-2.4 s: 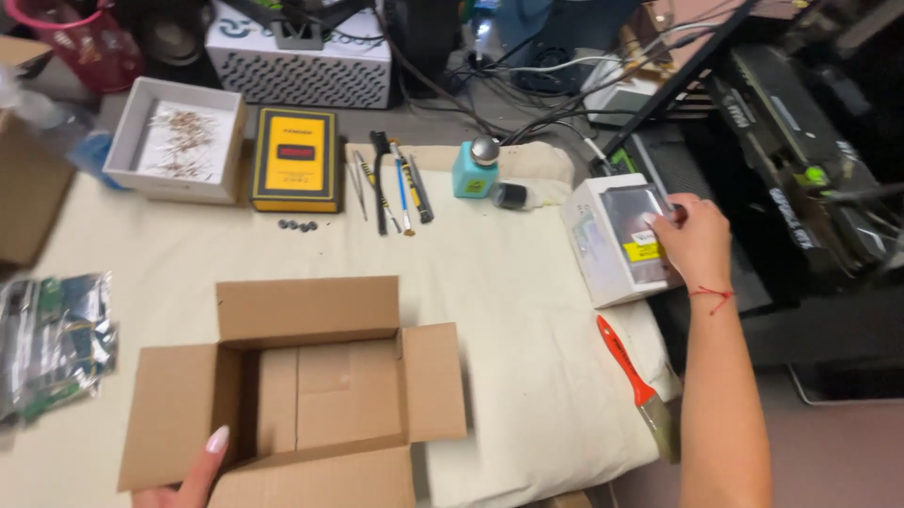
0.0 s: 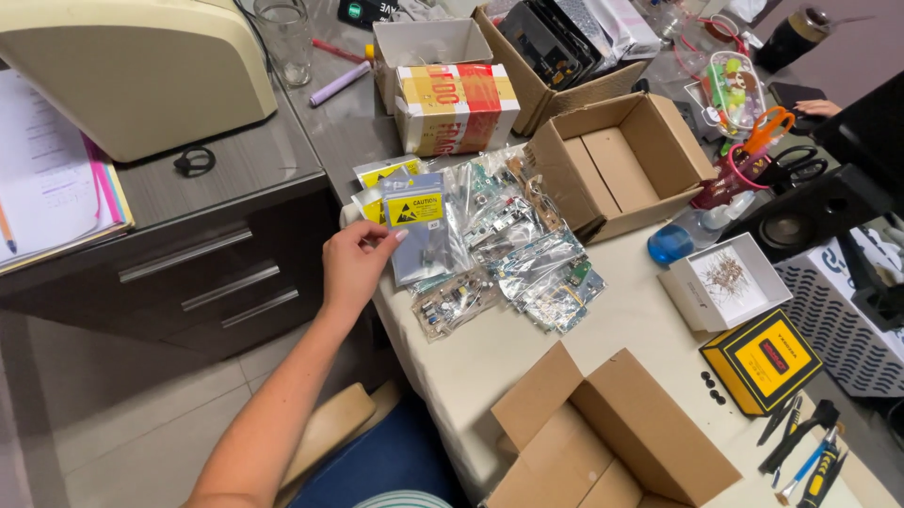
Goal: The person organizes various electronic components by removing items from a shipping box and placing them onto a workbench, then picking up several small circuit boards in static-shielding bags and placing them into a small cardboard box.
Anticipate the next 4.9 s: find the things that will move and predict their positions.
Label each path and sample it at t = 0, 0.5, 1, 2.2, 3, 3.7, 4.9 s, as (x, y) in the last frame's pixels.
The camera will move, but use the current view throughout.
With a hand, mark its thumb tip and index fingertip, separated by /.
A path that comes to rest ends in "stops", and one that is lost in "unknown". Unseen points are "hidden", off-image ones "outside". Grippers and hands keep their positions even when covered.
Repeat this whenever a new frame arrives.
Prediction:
flat antistatic bag with yellow label: (418, 229) (525, 283) (623, 460) (654, 448) (659, 453) (678, 448) (678, 448)
large antistatic bag with yellow label: (388, 183) (388, 183) (388, 183) (388, 183) (388, 183) (410, 227) outside
left hand: (400, 237)/(390, 236) (493, 300)/(490, 294) (595, 469)/(582, 441) (645, 413)/(680, 385) (483, 317)/(480, 318) (385, 220)/(375, 230) (667, 493)/(658, 482)

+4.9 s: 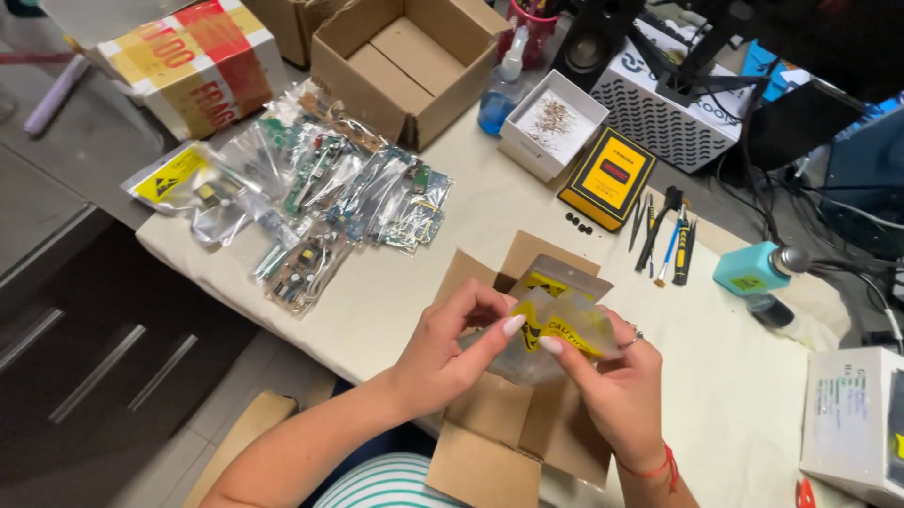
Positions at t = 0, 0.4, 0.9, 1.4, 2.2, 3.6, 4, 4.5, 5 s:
flat antistatic bag with yellow label: (562, 279) (562, 279) (562, 279) (562, 279) (562, 279) (562, 279) (539, 328) (543, 302) (545, 278)
large antistatic bag with yellow label: (548, 336) (529, 341) (531, 332) (542, 302) (532, 300) (502, 362) (496, 361) (530, 334) (525, 310)
yellow-labelled antistatic bag with transformer board: (191, 188) (191, 188) (191, 188) (191, 188) (191, 188) (187, 191) (196, 190) (165, 196) (186, 213)
left hand: (511, 325)/(507, 320) (536, 320)/(528, 325) (513, 301)/(495, 291) (511, 283)/(524, 265) (391, 267)/(388, 258) (161, 192)/(125, 168) (168, 193)/(154, 186) (113, 210)/(113, 193) (118, 228)/(100, 218)
right hand: (549, 342)/(560, 315) (562, 333)/(556, 333) (578, 320)/(564, 308) (581, 310)/(580, 307) (621, 311)/(648, 297) (504, 428)/(499, 367) (504, 408)/(497, 379) (566, 329)/(560, 327) (559, 305)/(548, 283)

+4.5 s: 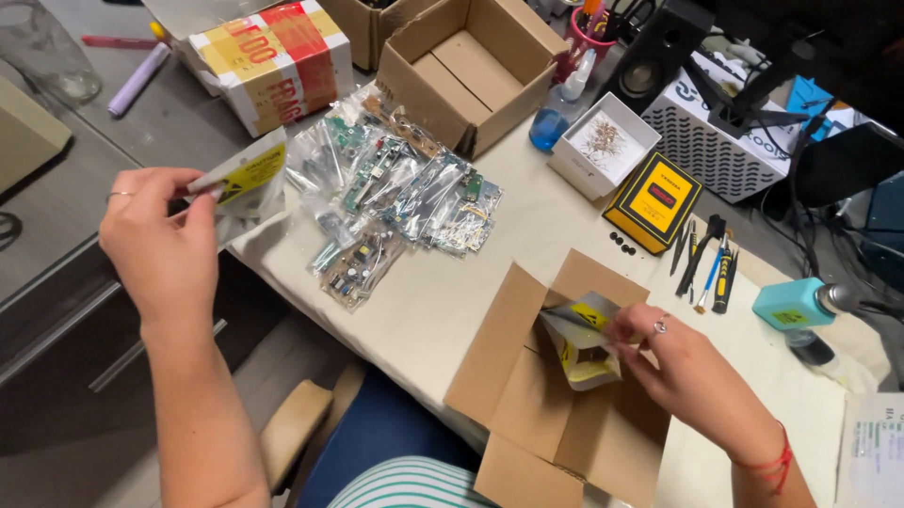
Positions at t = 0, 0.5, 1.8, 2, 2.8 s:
flat antistatic bag with yellow label: (590, 319) (596, 296) (626, 308) stops
large antistatic bag with yellow label: (579, 350) (576, 326) (604, 314) stops
yellow-labelled antistatic bag with transformer board: (247, 186) (277, 205) (576, 335) stops
left hand: (201, 196)/(204, 179) (218, 214)/(208, 203) (562, 325)/(569, 322) (555, 337)/(564, 309) (544, 338)/(547, 308)
right hand: (619, 348)/(614, 345) (617, 324)/(602, 302) (614, 360)/(633, 350) (610, 356)/(629, 369) (605, 364)/(633, 341)

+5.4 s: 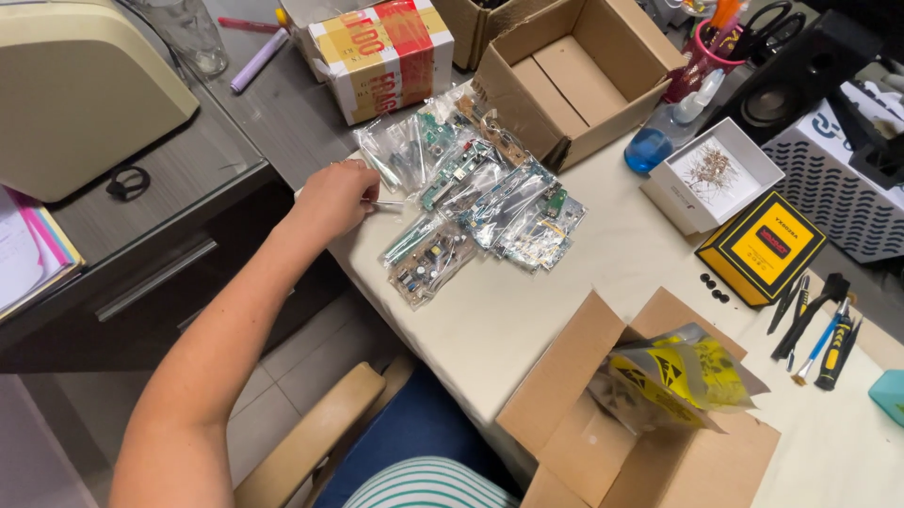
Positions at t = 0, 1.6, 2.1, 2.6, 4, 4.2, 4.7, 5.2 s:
small clear component bag: (379, 205) (397, 254) (379, 246) (598, 324) (606, 410) (596, 394) (586, 390) (585, 388)
left hand: (368, 209)/(370, 201) (412, 253)/(403, 228) (392, 238)/(387, 225) (572, 327)/(566, 321) (578, 379)/(589, 393) (540, 351)/(549, 353) (485, 322)/(482, 315) (475, 326)/(474, 309)

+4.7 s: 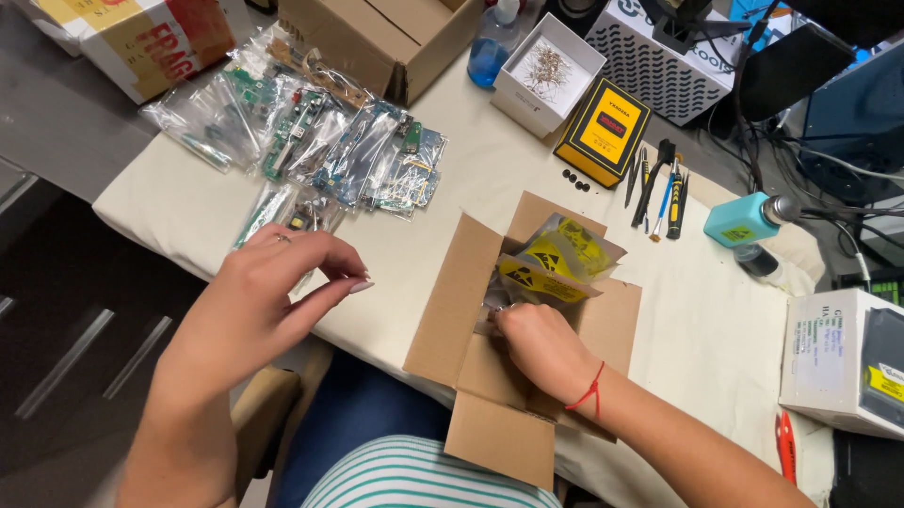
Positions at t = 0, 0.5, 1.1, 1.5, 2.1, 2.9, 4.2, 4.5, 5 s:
small clear component bag: (494, 313) (495, 311) (498, 317) (501, 314) (506, 327) (506, 327) hidden hidden hidden
narrow green circuit board in clear bag: (264, 212) (264, 212) (264, 212) (264, 212) (264, 212) (243, 211) (531, 326) (589, 333) (590, 372)
left hand: (359, 284)/(352, 278) (349, 291)/(343, 275) (343, 291)/(339, 267) (322, 264)/(314, 240) (307, 242)/(258, 233) (258, 229)/(242, 203) (496, 349)/(504, 325) (517, 340)/(536, 291) (529, 367)/(543, 341)
right hand: (533, 336)/(528, 345) (518, 332)/(510, 339) (527, 349)/(517, 352) (523, 344)/(515, 349) (537, 362)/(539, 336) (587, 411)/(577, 384) (527, 331)/(523, 337) (553, 347)/(539, 347) (542, 395)/(572, 318)

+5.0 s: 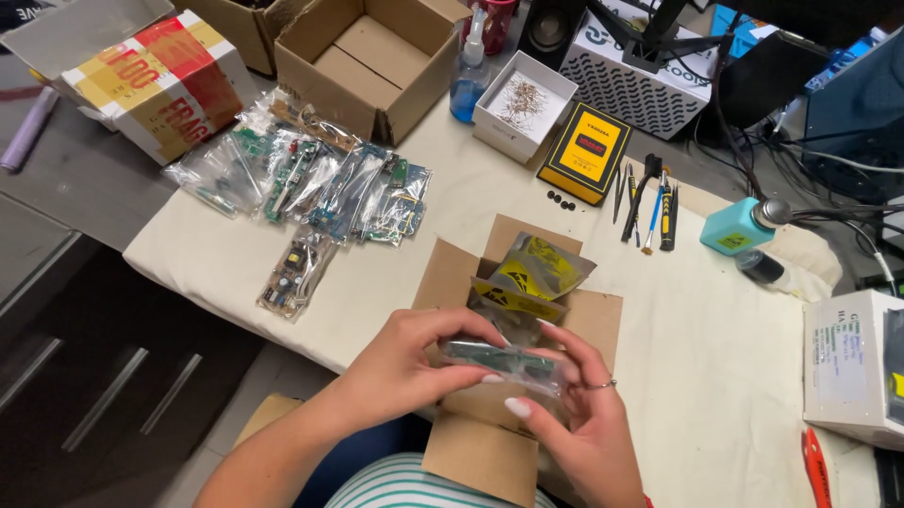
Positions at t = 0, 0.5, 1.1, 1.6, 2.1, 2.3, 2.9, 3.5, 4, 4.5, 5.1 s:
narrow green circuit board in clear bag: (501, 364) (505, 370) (506, 387) (504, 352) (478, 340) (483, 337) (485, 329) (486, 320) (482, 335) (472, 343) hidden
brown power circuit board in clear bag: (295, 275) (295, 275) (295, 275) (295, 275) (295, 275) (295, 275) (295, 275) (301, 272) (303, 271) (303, 277) (521, 348)
left hand: (489, 374)/(501, 349) (494, 375)/(524, 316) (485, 392)/(500, 373) (482, 353)/(496, 352) (479, 358)/(478, 327) (454, 341)/(449, 321) (421, 325)/(419, 314) (306, 280)/(273, 256) (322, 288)/(281, 275) (309, 295)/(286, 274) (490, 359)/(503, 333)
right hand: (513, 404)/(543, 328) (522, 386)/(517, 361) (538, 413)/(532, 380) (529, 377)/(522, 364) (495, 365)/(503, 366) (505, 359)/(516, 366) (523, 373)/(502, 367) (514, 360)/(492, 344) (492, 364)/(502, 366) (482, 324)/(482, 313) (533, 379)/(527, 338)

